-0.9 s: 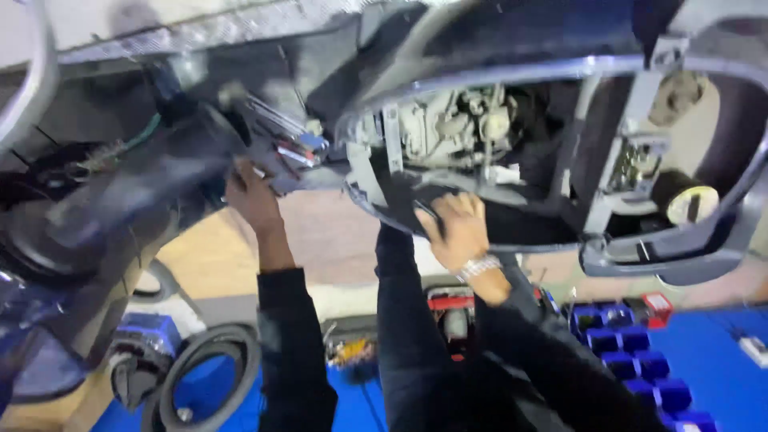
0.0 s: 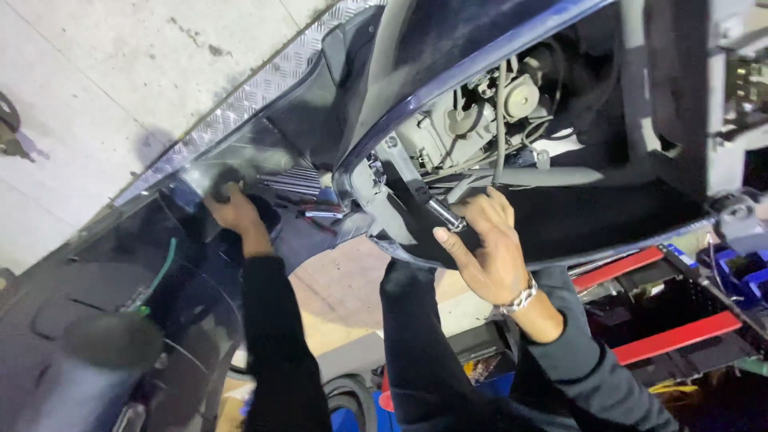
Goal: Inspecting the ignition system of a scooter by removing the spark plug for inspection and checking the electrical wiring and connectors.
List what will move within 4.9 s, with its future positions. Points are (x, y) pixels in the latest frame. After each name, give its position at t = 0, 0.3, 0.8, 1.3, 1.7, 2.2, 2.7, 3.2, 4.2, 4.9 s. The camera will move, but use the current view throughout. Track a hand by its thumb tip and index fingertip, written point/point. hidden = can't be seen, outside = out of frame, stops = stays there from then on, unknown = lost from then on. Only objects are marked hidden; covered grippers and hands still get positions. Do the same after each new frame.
metal spark plug: (445, 215) (451, 225) (501, 200) (511, 159) (518, 163) (458, 186) (468, 181) (609, 304) (553, 371) (515, 323)
small grey rag: (223, 185) (385, 224) (456, 198) (472, 182) (483, 163) (441, 186) (443, 195) hidden hidden hidden
left hand: (232, 181)/(219, 190) (389, 219)/(385, 210) (471, 182)/(480, 185) (478, 174)/(457, 151) (511, 154)/(493, 143) (463, 183)/(448, 167) (484, 193)/(471, 165) (641, 326)/(637, 271) (621, 282)/(572, 368) (480, 299)/(521, 335)
right hand: (436, 233)/(448, 216) (457, 239)/(463, 227) (501, 210)/(505, 195) (512, 155)/(516, 154) (536, 135)/(528, 149) (555, 185)/(556, 132) outside outside outside outside

